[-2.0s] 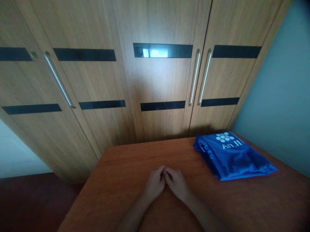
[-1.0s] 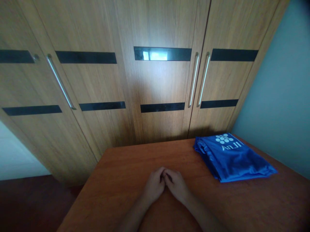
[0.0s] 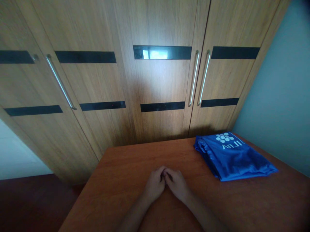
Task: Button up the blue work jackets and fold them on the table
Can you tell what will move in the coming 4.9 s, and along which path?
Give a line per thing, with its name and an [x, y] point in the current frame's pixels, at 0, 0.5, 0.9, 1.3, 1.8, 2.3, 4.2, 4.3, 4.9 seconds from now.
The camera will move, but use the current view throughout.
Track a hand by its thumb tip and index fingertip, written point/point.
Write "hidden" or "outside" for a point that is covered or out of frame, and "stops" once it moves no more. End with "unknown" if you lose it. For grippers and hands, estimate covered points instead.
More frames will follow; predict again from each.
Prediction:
blue work jacket: [232, 157] [232, 157] [232, 157] [232, 157] [232, 157] [232, 157] [230, 159] [225, 161] [172, 178]
left hand: [164, 178]/[170, 176] [163, 178]/[170, 175] [163, 178]/[170, 176] [163, 179]/[170, 176] [163, 178]/[169, 176] [163, 179]/[170, 176] [164, 177]/[170, 174] [165, 177]/[170, 174] [144, 160]/[146, 157]
right hand: [166, 174]/[163, 179] [166, 175]/[162, 179] [166, 174]/[162, 179] [166, 175]/[162, 180] [166, 175]/[163, 180] [166, 175]/[163, 179] [234, 146]/[238, 144] unknown

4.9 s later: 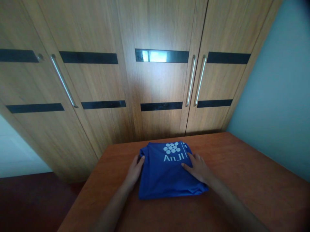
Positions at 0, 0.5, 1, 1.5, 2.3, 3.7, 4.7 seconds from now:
blue work jacket: [170, 171] [157, 179] [158, 180] [159, 178] [157, 177] [158, 172] [158, 175]
left hand: [144, 155]/[146, 153] [130, 160]/[133, 159] [131, 161]/[133, 161] [128, 159]/[131, 159] [135, 161]/[147, 162] [130, 159]/[132, 154] [142, 165]/[148, 169]
right hand: [183, 163]/[187, 154] [176, 168]/[177, 156] [140, 226]/[140, 184] [157, 169]/[153, 171] [154, 173]/[148, 176] [176, 154]/[175, 142] [155, 165]/[152, 167]

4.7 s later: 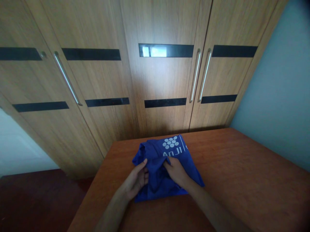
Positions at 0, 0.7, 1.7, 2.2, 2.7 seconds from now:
blue work jacket: [164, 169] [182, 161] [181, 169] [165, 162] [166, 166]
left hand: [148, 160]/[155, 164] [142, 162]/[142, 152] [153, 149]/[157, 148] [132, 103]/[134, 105] unknown
right hand: [162, 160]/[158, 161] [231, 147]/[229, 142] [225, 151]/[216, 146] [221, 105]/[224, 107] [184, 119]/[184, 116]

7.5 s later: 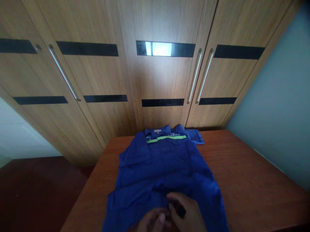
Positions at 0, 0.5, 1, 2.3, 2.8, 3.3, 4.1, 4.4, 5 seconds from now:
right hand: [172, 205]/[166, 199] [170, 207]/[164, 203] [173, 205]/[166, 206] [169, 200]/[163, 202] [204, 178]/[199, 176] [185, 191]/[179, 180] [181, 192]/[174, 191] [177, 190]/[171, 181] [199, 172]/[196, 169]

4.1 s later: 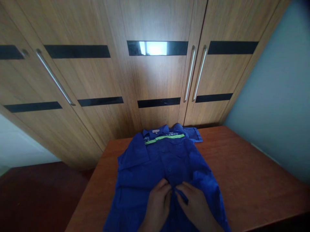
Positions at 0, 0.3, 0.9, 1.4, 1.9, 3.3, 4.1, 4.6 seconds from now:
left hand: [169, 191]/[179, 195] [168, 188]/[176, 193] [141, 182]/[147, 178] [154, 183]/[161, 171] [162, 173]/[166, 171] [163, 171]/[168, 169] [130, 177]/[136, 181] [150, 181]/[158, 175]
right hand: [180, 192]/[174, 191] [176, 190]/[170, 182] [197, 171]/[194, 168] [172, 176]/[168, 168] [169, 168]/[165, 167] [172, 167]/[168, 169] [191, 168]/[188, 169] [163, 182]/[160, 180]

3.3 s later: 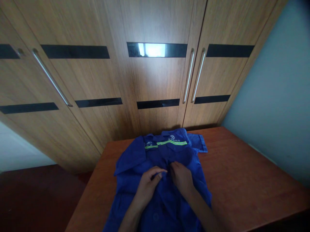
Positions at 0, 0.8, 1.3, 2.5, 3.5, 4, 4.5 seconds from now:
left hand: [163, 173]/[168, 171] [130, 181]/[136, 185] [151, 184]/[158, 178] [156, 175]/[161, 173] [129, 173]/[136, 168] [155, 172]/[158, 166] [156, 169]/[162, 166]
right hand: [172, 169]/[168, 171] [192, 170]/[188, 171] [164, 185]/[161, 183] [163, 175]/[159, 176] [190, 161]/[186, 159] [162, 169]/[160, 170] [167, 162]/[164, 163]

